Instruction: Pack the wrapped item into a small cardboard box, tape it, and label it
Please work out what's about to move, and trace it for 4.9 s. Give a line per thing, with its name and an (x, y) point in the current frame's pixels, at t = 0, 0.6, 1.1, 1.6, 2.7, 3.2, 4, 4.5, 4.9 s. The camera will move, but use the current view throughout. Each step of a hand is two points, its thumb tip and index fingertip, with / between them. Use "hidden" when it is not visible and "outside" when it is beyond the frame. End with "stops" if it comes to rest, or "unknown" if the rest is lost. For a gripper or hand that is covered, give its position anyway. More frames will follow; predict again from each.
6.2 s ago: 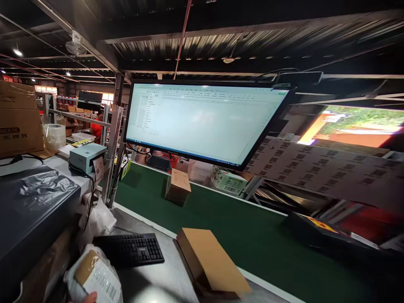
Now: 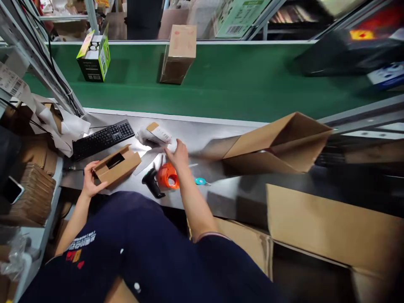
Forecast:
small cardboard box: (116, 167) (108, 156) (130, 173) (128, 182) (128, 173) (121, 176) (124, 175) (130, 173) (134, 175)
orange tape dispenser: (168, 177) (140, 180) (172, 167) hidden (125, 179) (122, 175) (116, 171) (133, 165) (178, 178)
left hand: (105, 183)/(94, 165) (93, 164)/(86, 151) (111, 177)/(112, 165) (116, 177)/(121, 171) (122, 173)/(121, 180) (102, 164)/(101, 170) (110, 174)/(116, 168) (116, 180)/(119, 165) (114, 178)/(117, 163)
right hand: (167, 151)/(175, 142) (138, 188)/(138, 185) (165, 175)/(166, 173) unknown

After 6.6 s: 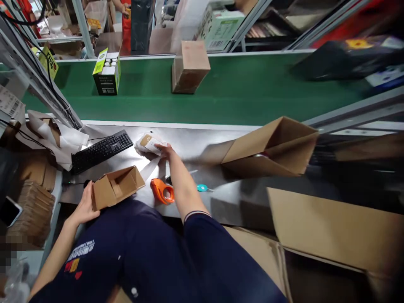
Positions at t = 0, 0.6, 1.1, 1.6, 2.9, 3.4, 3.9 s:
white wrapped item with barcode label: (150, 145) (147, 161) (126, 157) (134, 181) (121, 185) (125, 178) (136, 175)
small cardboard box: (117, 187) (129, 183) (126, 175) stops
left hand: (98, 209)/(91, 182) (114, 201)/(108, 167) (117, 180)/(120, 158) (132, 210)/(136, 195) unknown
right hand: (152, 140)/(157, 141) (154, 176)/(172, 149) (139, 168)/(140, 147) (146, 184)/(133, 163) (139, 193)/(119, 180) (136, 184)/(128, 178) (142, 178)/(141, 181)

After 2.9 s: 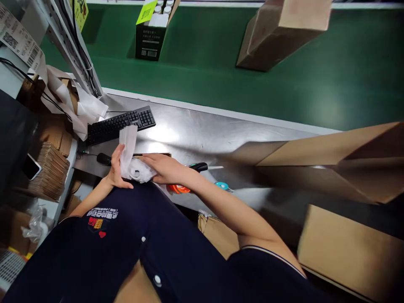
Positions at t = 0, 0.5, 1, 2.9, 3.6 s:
white wrapped item with barcode label: (136, 164) (141, 157) (153, 157) (154, 165) (156, 167)
small cardboard box: (158, 158) (158, 158) (158, 158) hidden (161, 168)
right hand: (155, 177)/(136, 160) (151, 165)/(143, 158) (160, 162)/(157, 164) unknown

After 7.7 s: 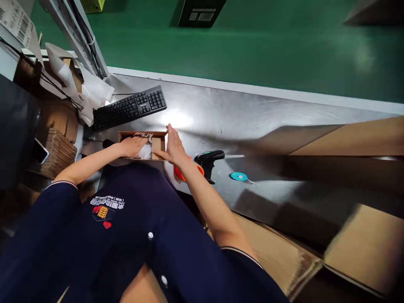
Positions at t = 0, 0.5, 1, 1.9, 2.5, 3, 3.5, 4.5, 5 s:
white wrapped item with barcode label: (144, 149) (144, 152) (135, 149) (131, 152) (151, 156) (153, 155) (146, 156) stops
small cardboard box: (143, 146) (143, 150) (139, 148) (146, 151) (147, 157) (146, 158) (145, 157) stops
left hand: (138, 155)/(148, 141) (136, 153)/(145, 148) (126, 146)/(130, 144) (126, 144)/(130, 132) (154, 162)/(155, 155) (153, 161)/(159, 152) (144, 165)/(152, 157) (131, 155)/(138, 151) (136, 147)/(130, 129)
right hand: (151, 149)/(166, 124) (152, 152)/(158, 133) (147, 153)/(144, 149) (136, 158)/(130, 149) (154, 155)/(167, 151) (164, 157)/(172, 158) (157, 158)/(170, 156) (156, 157)/(164, 135) (156, 158)/(165, 138)

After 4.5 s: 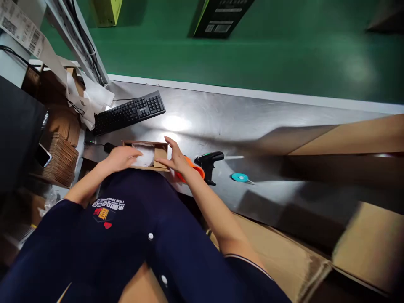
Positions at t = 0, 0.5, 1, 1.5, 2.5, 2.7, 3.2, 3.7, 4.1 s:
small cardboard box: (145, 157) (146, 156) (146, 155) (146, 155) (155, 156) (156, 160) (154, 154) (151, 157) (151, 157)
orange tape dispenser: (189, 172) (189, 172) (189, 172) (189, 172) (190, 159) (155, 152) (157, 158) stops
left hand: (132, 158)/(139, 153) (137, 150)/(131, 132) (122, 165)/(133, 149) (133, 146)/(128, 138) (146, 151)/(140, 141) (152, 150)/(148, 142) (148, 144)/(148, 153) (134, 134)/(134, 137) (129, 139)/(131, 143)
right hand: (156, 160)/(164, 138) (157, 160)/(165, 141) (164, 173)/(156, 156) unknown

